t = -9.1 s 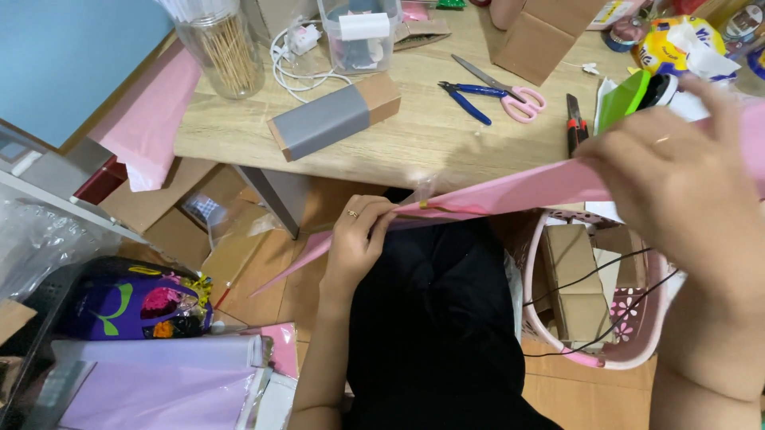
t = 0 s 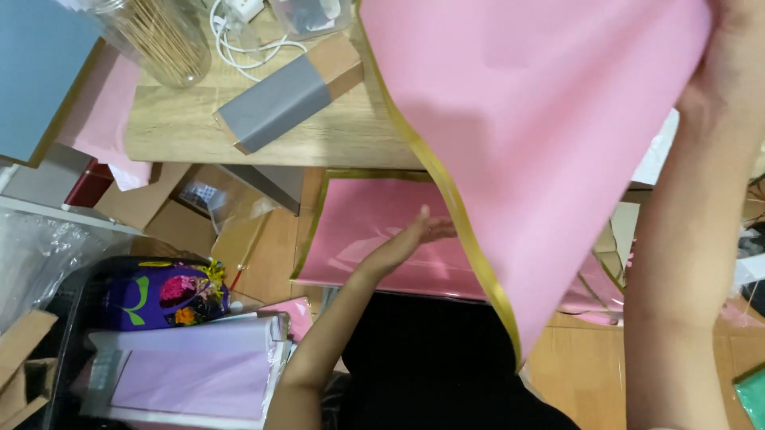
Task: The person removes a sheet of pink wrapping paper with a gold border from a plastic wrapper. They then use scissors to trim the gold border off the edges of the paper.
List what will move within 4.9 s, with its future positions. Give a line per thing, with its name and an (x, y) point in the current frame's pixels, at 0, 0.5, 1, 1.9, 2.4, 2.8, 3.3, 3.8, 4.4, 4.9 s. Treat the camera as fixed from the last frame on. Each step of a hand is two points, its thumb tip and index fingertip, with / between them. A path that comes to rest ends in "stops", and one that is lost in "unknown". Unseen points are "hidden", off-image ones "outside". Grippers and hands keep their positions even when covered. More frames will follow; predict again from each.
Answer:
pink wrapping paper sheet with gold border: hidden (441, 125) (440, 164) (474, 109) (342, 106) (311, 131) (332, 149) stops
clear plastic wrapper pack of pink paper: (412, 245) (537, 285) stops
left hand: (418, 205)/(456, 213) (378, 168)/(365, 181) (419, 148)/(416, 148) outside (21, 31)/(53, 78) (60, 163)/(108, 167) (179, 196)/(167, 180) (534, 275)/(544, 274) (511, 239)/(537, 252) (513, 245)/(533, 253)

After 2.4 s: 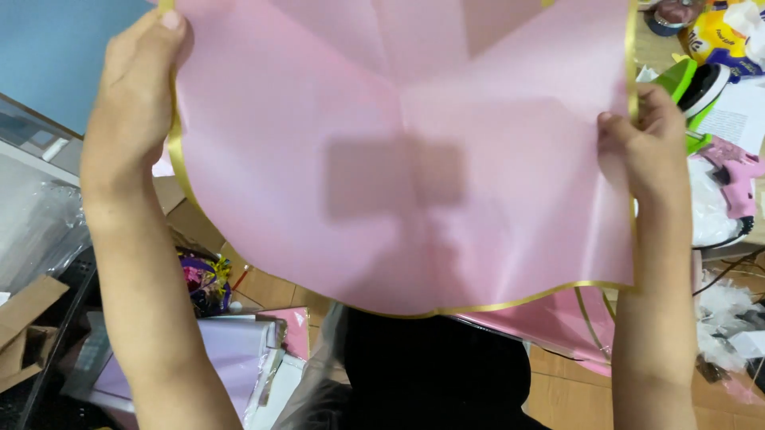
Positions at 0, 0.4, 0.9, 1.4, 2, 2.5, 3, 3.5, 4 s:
pink wrapping paper sheet with gold border: (404, 119) (364, 141) (372, 162) (377, 157) (375, 156) (372, 158) (373, 156) (378, 169) (377, 169)
pink-handled scissors: (534, 85) (534, 85) (534, 85) (534, 85) (534, 85) (539, 95) (600, 178) (624, 350) (595, 316)
left hand: (178, 18)/(186, 58) (152, 132)/(184, 144) (240, 179)/(229, 164) (555, 300)/(560, 306) (534, 265)/(555, 283) (533, 272)/(550, 284) (523, 265)/(548, 274) (530, 274)/(553, 294) (528, 277)/(554, 295)
right hand: (605, 116)/(617, 94) (528, 152)/(533, 137) (508, 151)/(514, 132) (516, 140)/(530, 123) (542, 109)/(532, 120) (540, 118)/(555, 88) (597, 206)/(591, 206) (629, 389)/(604, 355) (599, 349)/(575, 330)

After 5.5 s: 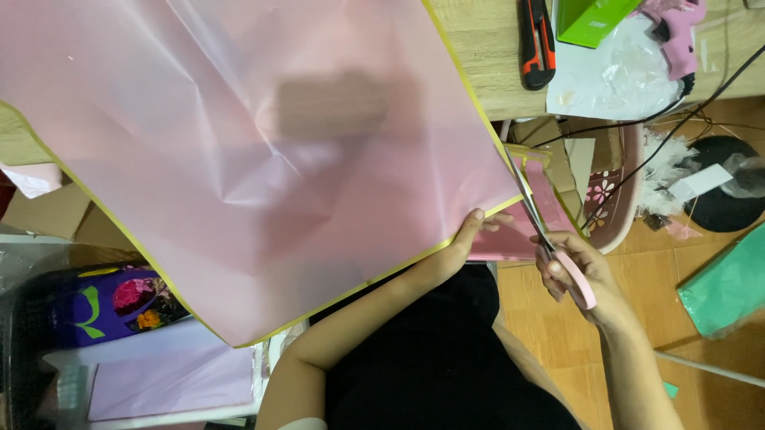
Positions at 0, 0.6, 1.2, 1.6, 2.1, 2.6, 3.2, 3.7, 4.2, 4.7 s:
pink wrapping paper sheet with gold border: (265, 129) (267, 124) (265, 124) (260, 125) (262, 127) (260, 129) (257, 131) (255, 130) (253, 132) (249, 133)
pink-handled scissors: (545, 240) (544, 240) (538, 233) (517, 218) (510, 204) (510, 204) (511, 207) (513, 205) (510, 203) (505, 201)
left hand: (478, 213)/(510, 222) (474, 212)/(506, 220) (468, 211)/(494, 219) (498, 225)/(480, 211) (492, 232)/(477, 223) (483, 221)/(493, 225) (477, 222)/(495, 227) (472, 217)/(498, 227) (478, 226)/(490, 231) (482, 222)/(491, 230)
right hand: (549, 267)/(535, 243) (543, 265)/(536, 241) (550, 256)/(524, 238) (531, 243)/(506, 225) (515, 222)/(496, 211) (515, 221)/(498, 206) (516, 224)/(503, 208) (520, 225)/(508, 207) (524, 226)/(500, 212) (516, 225)/(499, 210)

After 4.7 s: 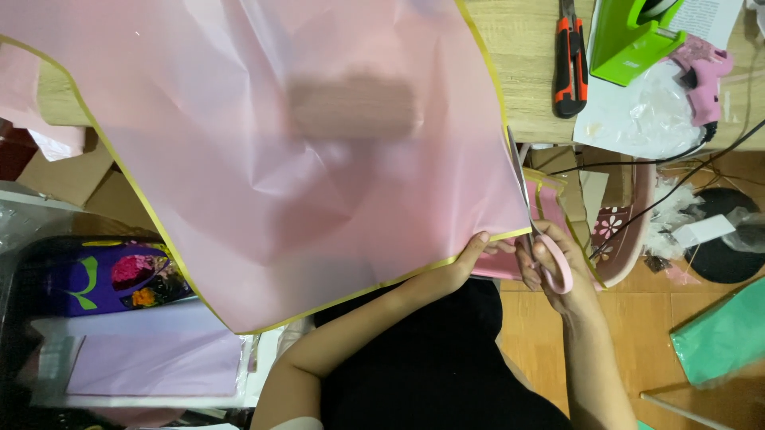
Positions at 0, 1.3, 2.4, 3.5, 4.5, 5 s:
pink-handled scissors: (531, 221) (525, 205) (523, 189) (526, 189) (514, 149) (515, 150)
left hand: (507, 237)/(513, 248) (509, 246)/(512, 255) (515, 248)/(511, 255) (496, 243)/(518, 256) (496, 249)/(517, 260) (497, 250)/(517, 260)
right hand: (538, 246)/(520, 230) (533, 230)/(515, 217) (523, 211)/(513, 201) (529, 211)/(521, 202) (515, 167)/(506, 149) (515, 168)/(509, 164)

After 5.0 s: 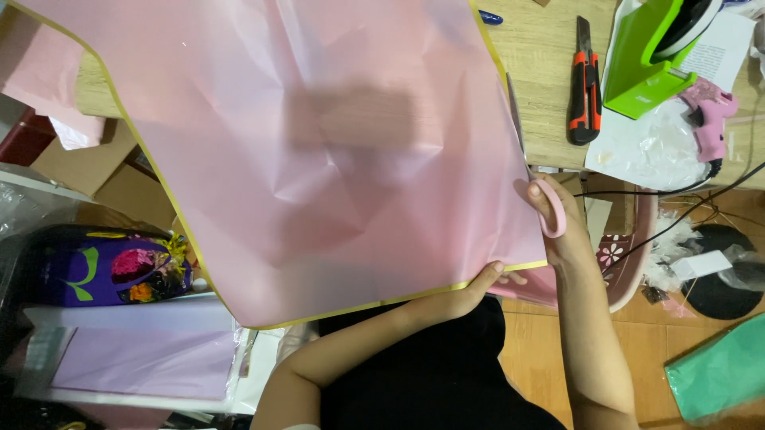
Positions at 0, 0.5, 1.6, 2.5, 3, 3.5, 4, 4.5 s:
pink wrapping paper sheet with gold border: (320, 129) (320, 129) (322, 123) (323, 127) (325, 130) (336, 132) stops
pink-handled scissors: (528, 170) (527, 170) (518, 120) (518, 124) (524, 123) (531, 105) stops
left hand: (506, 265)/(524, 276) (510, 264)/(525, 276) (507, 267)/(523, 280) (508, 271)/(522, 286) (506, 277)/(523, 294) (519, 286)/(530, 296) (510, 284)/(526, 300) (516, 282)/(527, 295)
right hand: (528, 186)/(521, 183) (526, 183)/(522, 183) (518, 139)/(515, 143) (519, 137)/(520, 145) (528, 135)/(528, 142) (536, 122)/(534, 131) (530, 119)/(532, 124) (527, 121)/(527, 127)

